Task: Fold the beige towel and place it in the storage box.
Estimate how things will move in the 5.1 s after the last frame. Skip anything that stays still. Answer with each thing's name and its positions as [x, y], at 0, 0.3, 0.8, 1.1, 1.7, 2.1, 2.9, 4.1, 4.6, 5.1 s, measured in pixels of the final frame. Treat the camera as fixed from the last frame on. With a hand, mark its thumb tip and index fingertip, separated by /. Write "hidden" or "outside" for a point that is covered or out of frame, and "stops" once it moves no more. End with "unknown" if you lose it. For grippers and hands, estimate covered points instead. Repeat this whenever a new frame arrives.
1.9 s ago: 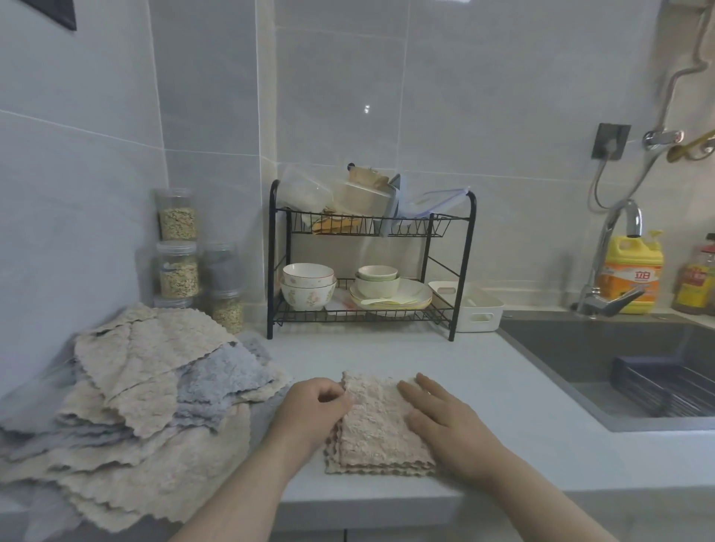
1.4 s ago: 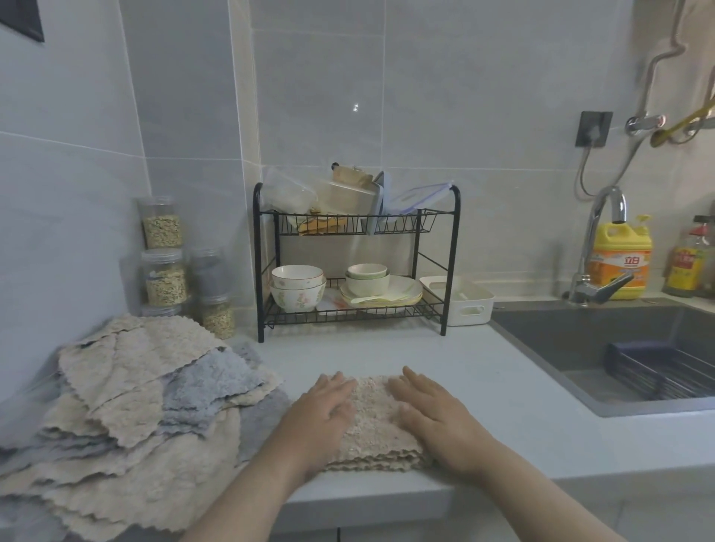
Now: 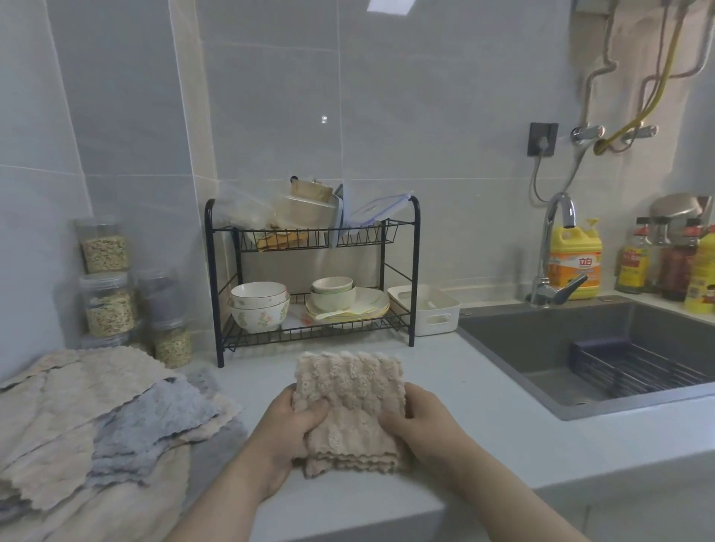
beige textured towel: [351, 411] [365, 413] [362, 404] [364, 404] [368, 420] [364, 419] [363, 408] [361, 423] [538, 243] outside
left hand: [332, 406]/[330, 390] [346, 418]/[343, 395] [326, 416]/[338, 393] [325, 418]/[338, 395] [318, 423]/[329, 406] [341, 419]/[335, 397] [325, 423]/[325, 398] [327, 409]/[331, 392] [513, 191]/[508, 214] outside
right hand: [380, 420]/[374, 402] [391, 413]/[379, 383] [393, 416]/[381, 385] [404, 423]/[382, 383] [409, 418]/[407, 405] [387, 400]/[402, 404] [401, 417]/[396, 396] [393, 400]/[399, 408] [598, 232]/[593, 227] outside

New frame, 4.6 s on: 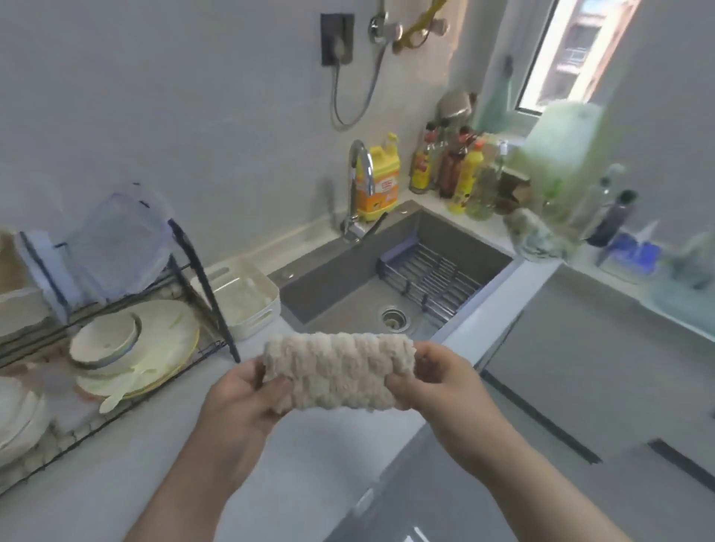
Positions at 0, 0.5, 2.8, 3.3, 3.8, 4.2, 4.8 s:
beige textured towel: [340, 371] outside [713, 275] outside outside outside hidden
left hand: [303, 380]/[304, 358] outside unknown
right hand: [388, 384]/[385, 361] outside outside outside outside outside outside

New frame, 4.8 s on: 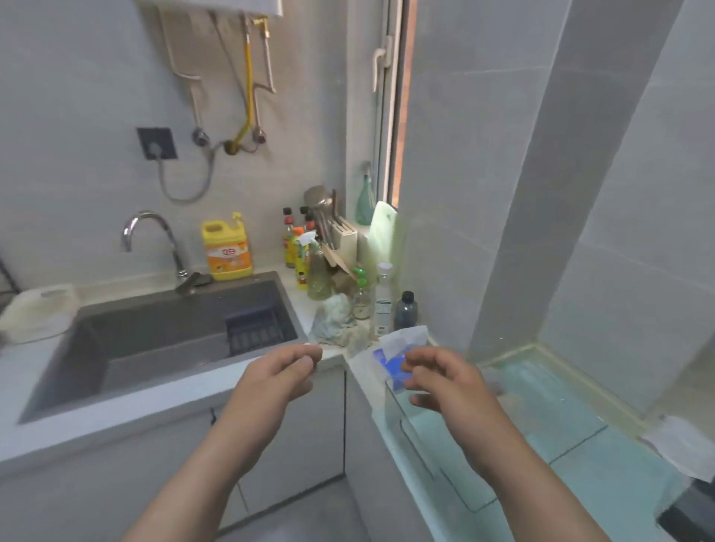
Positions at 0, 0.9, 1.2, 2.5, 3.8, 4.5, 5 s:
right hand: [413, 375]/[402, 359] outside outside outside outside outside outside

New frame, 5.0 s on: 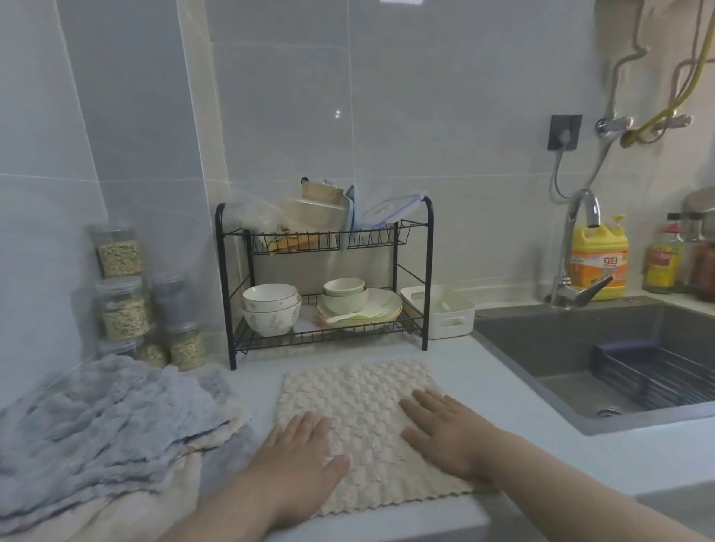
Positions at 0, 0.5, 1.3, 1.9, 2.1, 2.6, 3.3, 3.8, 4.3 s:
beige textured towel: [369, 431] [364, 430] [381, 443] [381, 455] [378, 462] [371, 459] [376, 442] [392, 437] [338, 440]
left hand: [344, 451]/[326, 409] [296, 372]/[297, 377] [290, 425]/[297, 426] [285, 537]/[288, 511] [297, 519]/[280, 522] [342, 458]/[340, 412] [381, 452]/[369, 407] [397, 394]/[385, 391] [320, 424]/[318, 414]
right hand: [400, 426]/[402, 392] [410, 361]/[410, 367] [473, 420]/[460, 414] [488, 464]/[481, 459] [488, 453]/[485, 455] [420, 419]/[425, 435] [454, 414]/[453, 413] [409, 364]/[409, 333] [369, 421]/[359, 406]

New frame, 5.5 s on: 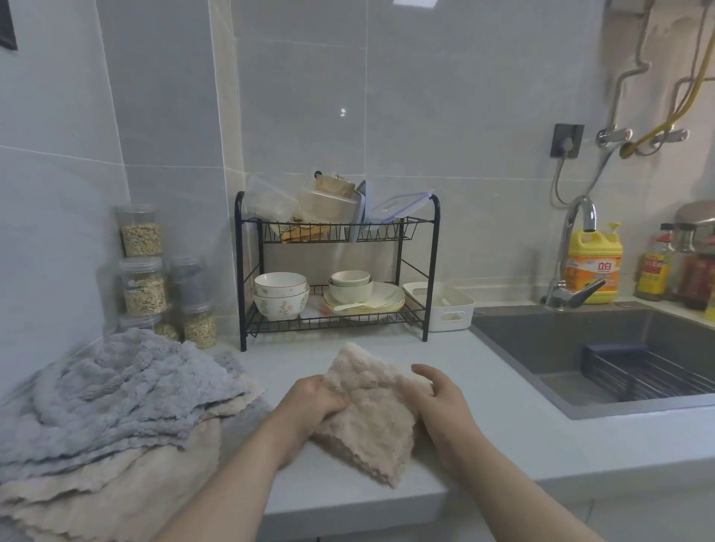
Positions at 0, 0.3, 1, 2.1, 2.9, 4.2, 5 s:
beige textured towel: [372, 411] [372, 395] [365, 388] [366, 400] [361, 392] [393, 310] outside
left hand: [355, 403]/[352, 395] [355, 394]/[349, 394] [335, 394]/[340, 385] [346, 410]/[329, 364] [338, 401]/[339, 385] [366, 310]/[369, 294] outside
right hand: [391, 384]/[397, 372] [392, 398]/[391, 378] [396, 396]/[389, 380] [395, 413]/[393, 380] [393, 400]/[392, 386] [428, 331]/[420, 314] outside

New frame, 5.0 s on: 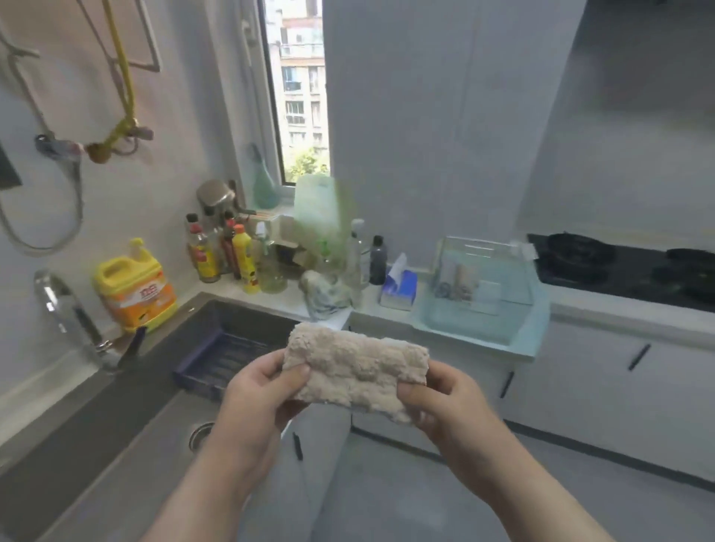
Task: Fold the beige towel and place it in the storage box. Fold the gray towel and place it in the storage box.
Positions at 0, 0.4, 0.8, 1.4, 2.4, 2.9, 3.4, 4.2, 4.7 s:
beige textured towel: [355, 371] [496, 284] [487, 260] [497, 258] [482, 285] [472, 292] [481, 275] [488, 279] [488, 279]
left hand: [312, 375]/[321, 356] [472, 278]/[486, 269] [464, 246]/[473, 243] [472, 244]/[477, 247] [464, 262]/[471, 263] [461, 263]/[460, 266] [466, 230]/[468, 232] [474, 187]/[470, 190] [545, 289]/[506, 290]
right hand: [398, 398]/[380, 385] [543, 292]/[526, 283] [514, 259]/[500, 256] [507, 259]/[505, 261] [485, 280]/[487, 279] [476, 283]/[466, 286] [479, 255]/[478, 260] [507, 193]/[498, 186] [530, 256]/[517, 248]

